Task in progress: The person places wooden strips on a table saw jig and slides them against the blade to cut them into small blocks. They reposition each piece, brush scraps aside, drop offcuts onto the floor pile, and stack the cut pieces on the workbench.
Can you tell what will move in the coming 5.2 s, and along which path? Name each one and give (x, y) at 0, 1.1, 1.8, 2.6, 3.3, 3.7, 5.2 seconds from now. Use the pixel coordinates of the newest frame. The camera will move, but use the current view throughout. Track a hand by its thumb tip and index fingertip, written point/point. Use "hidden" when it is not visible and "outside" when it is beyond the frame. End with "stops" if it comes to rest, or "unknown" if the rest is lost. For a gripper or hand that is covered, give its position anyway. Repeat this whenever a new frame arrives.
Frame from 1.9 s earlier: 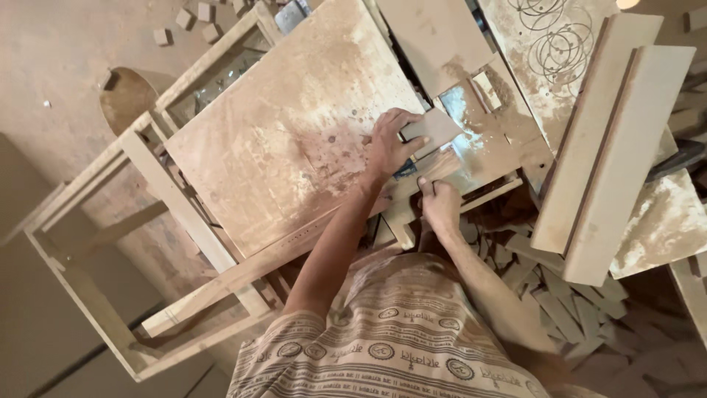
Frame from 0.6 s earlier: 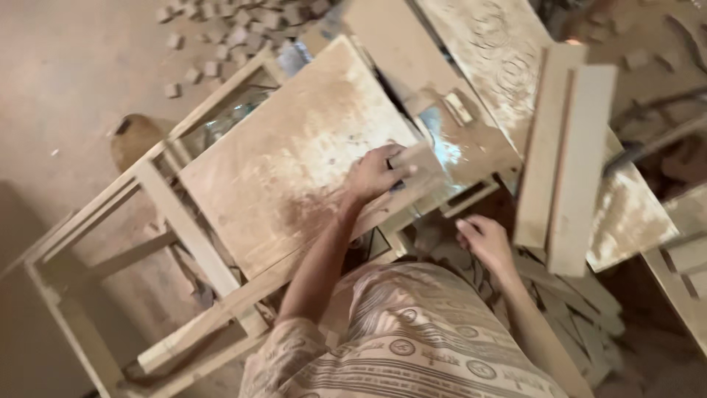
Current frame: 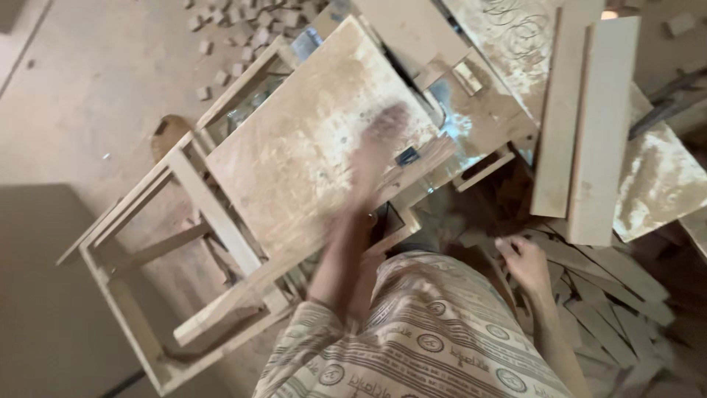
thin pale wooden strip: hidden hidden hidden hidden outside outside (521, 394)
left hand: (408, 127)/(399, 108) outside outside/(504, 396) outside outside outside (488, 395)/(491, 390)
right hand: (499, 243)/(498, 249) (375, 397)/(364, 397) outside outside outside outside outside

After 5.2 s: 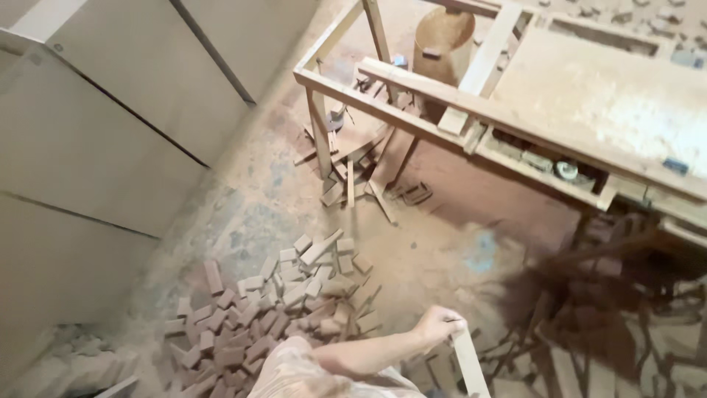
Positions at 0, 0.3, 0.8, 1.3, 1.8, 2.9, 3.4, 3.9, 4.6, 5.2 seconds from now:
sliding saw table with long wooden fence: (613, 102) (613, 102) (613, 102) (607, 89) (618, 85) (623, 118) (623, 118) (609, 116) (600, 119) (594, 123)
thin pale wooden strip: (471, 363) (513, 314) outside outside outside (628, 179) (658, 185) outside (698, 216) (693, 216)
left hand: (463, 326)/(467, 328) (483, 279)/(487, 280) (463, 146)/(465, 144) (489, 114)/(490, 111) (518, 107)/(518, 103) (632, 160)/(628, 158) (629, 191)/(616, 176) (598, 207)/(607, 185) (598, 214)/(599, 190) (596, 214)/(598, 190)
right hand: (480, 375)/(478, 375) (542, 329)/(541, 325) outside outside outside unknown

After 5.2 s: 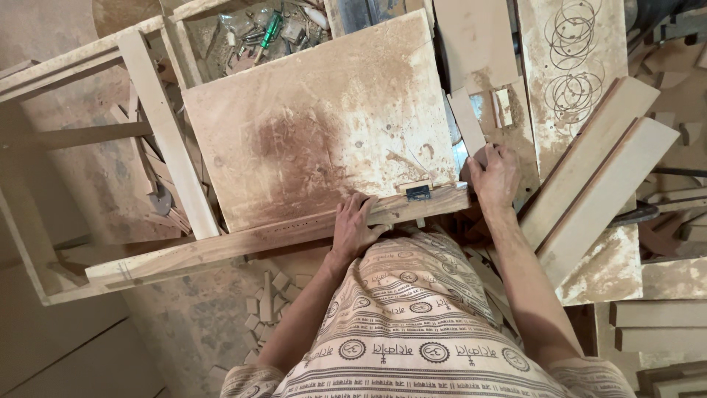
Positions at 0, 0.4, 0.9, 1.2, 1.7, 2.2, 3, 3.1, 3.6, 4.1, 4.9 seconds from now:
thin pale wooden strip: (470, 128) (472, 133) (470, 137) (470, 136) (465, 118) (464, 90) (383, 140) (359, 136) (286, 103) (278, 100) (271, 88)
thick grey-beige wooden plank: (608, 202) (608, 202) (608, 202) (608, 202) (608, 202) (608, 202) (608, 202) (608, 202) (622, 182) (614, 192) (333, 168)
left hand: (387, 229)/(375, 198) (387, 229)/(376, 198) (388, 231)/(375, 199) (390, 231)/(375, 199) (389, 231)/(375, 200) (391, 231)/(375, 200) (385, 160)/(376, 130) (359, 158)/(354, 142) (262, 114)/(275, 98) (263, 115)/(258, 89) (320, 171)/(313, 152)
right hand: (470, 162)/(489, 146) (471, 166)/(490, 151) (472, 171)/(490, 156) (472, 169)/(491, 155) (464, 151)/(482, 136) (463, 123)/(481, 108) (416, 191)/(420, 177) (433, 189)/(435, 178) (552, 236)/(589, 241) (552, 249)/(581, 259) (399, 188)/(408, 165)

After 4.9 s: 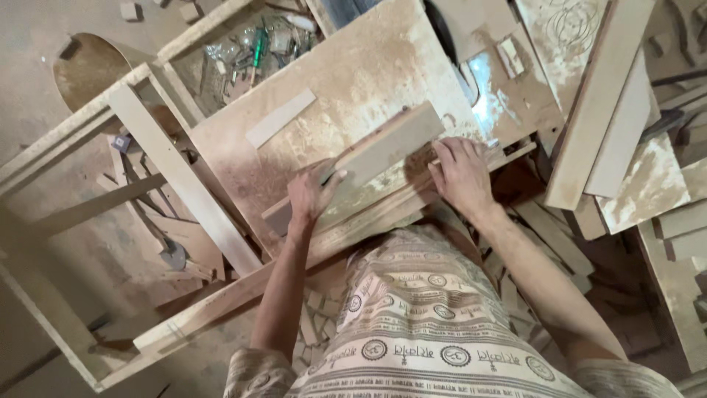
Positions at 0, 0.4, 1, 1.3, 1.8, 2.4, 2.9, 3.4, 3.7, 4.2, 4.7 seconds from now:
sliding saw table with long wooden fence: (329, 122) (329, 122) (335, 101) (328, 85) (323, 66) (298, 37) (323, 98) (329, 93) (338, 92) (343, 81) (344, 113)
thin pale wooden strip: (281, 118) (281, 118) (281, 118) (281, 118) (281, 118) (281, 118) (271, 84) (285, 136) (270, 159) (263, 153) (315, 172)
thick grey-beige wooden plank: (356, 166) (383, 161) (403, 147) (395, 124) (389, 109) (368, 80) (398, 140) stops
small hinged yellow stop block: (436, 155) (449, 165) (439, 141) stops
left hand: (346, 171)/(332, 156) (373, 163)/(365, 150) (388, 152)/(382, 139) (377, 128)/(371, 115) (367, 111)/(364, 98) (352, 84)/(331, 77) (268, 113)/(256, 102) (283, 141)/(274, 126) (271, 168)/(261, 157) (253, 154)/(257, 136) (306, 168)/(314, 168)
right hand: (429, 165)/(434, 140) (443, 186)/(443, 173) (428, 175)/(422, 186) (415, 153)/(414, 169) (405, 136)/(403, 152) (391, 104)/(385, 108) (423, 167)/(425, 184) (420, 164)/(426, 183) (427, 160)/(430, 176) (425, 154)/(427, 167) (430, 161)/(434, 177)

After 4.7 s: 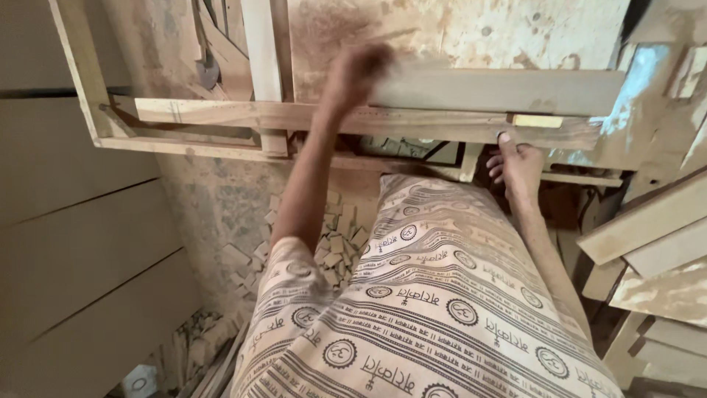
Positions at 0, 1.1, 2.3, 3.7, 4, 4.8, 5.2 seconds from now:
sliding saw table with long wooden fence: (458, 22) outside outside outside outside outside outside
thin pale wooden strip: (387, 69) (679, 297) (672, 287) stops
thick grey-beige wooden plank: (495, 91) (491, 100) (546, 92) (522, 78) (573, 80) (549, 50) (543, 89)
left hand: (379, 60)/(387, 66) (440, 103)/(440, 92) (513, 91)/(536, 63) (484, 78)/(504, 53) (520, 82)/(542, 51) (529, 53)/(548, 19) (492, 93)/(508, 63)
right hand: (504, 135)/(495, 154) (691, 291)/(681, 296) (509, 132)/(490, 150) (511, 123)/(495, 141) (513, 121)/(495, 141) (525, 88)/(515, 102) (510, 126)/(495, 145)

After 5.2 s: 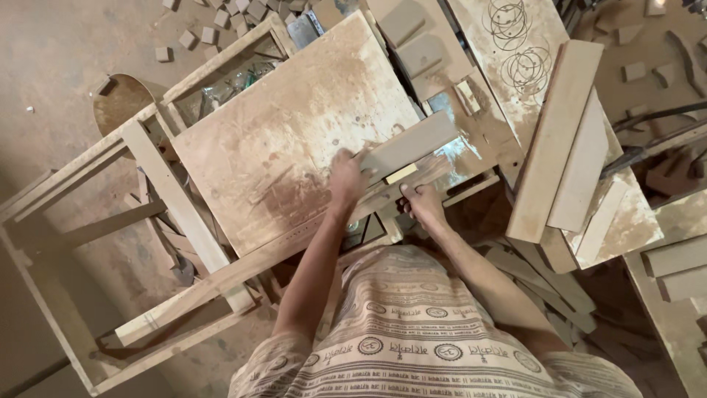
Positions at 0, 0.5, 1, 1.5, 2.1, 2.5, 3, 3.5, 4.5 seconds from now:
sliding saw table with long wooden fence: (298, 133) (298, 126) (259, 71) (292, 126) (290, 119) (262, 74) (294, 142) stops
thin pale wooden strip: (601, 220) (601, 220) (601, 220) (601, 220) (601, 220) (601, 220) (601, 220) (605, 214) outside
thick grey-beige wooden plank: (395, 153) (411, 138) (355, 80) (388, 145) (415, 121) (373, 79) (407, 147) (392, 148) (361, 166)
left hand: (372, 171)/(369, 149) (388, 157)/(380, 135) (353, 89)/(348, 71) (377, 153)/(371, 136) (408, 129)/(395, 114) (382, 78)/(370, 67) (406, 155)/(396, 137) (384, 156)/(374, 145) (356, 177)/(348, 170)
right hand: (400, 183)/(401, 201) (397, 179)/(397, 197) (361, 111)/(365, 123) (398, 174)/(400, 193) (393, 168)/(394, 190) (367, 119)/(370, 141) (457, 198)/(456, 193) (586, 223)/(599, 237) outside/(485, 5)

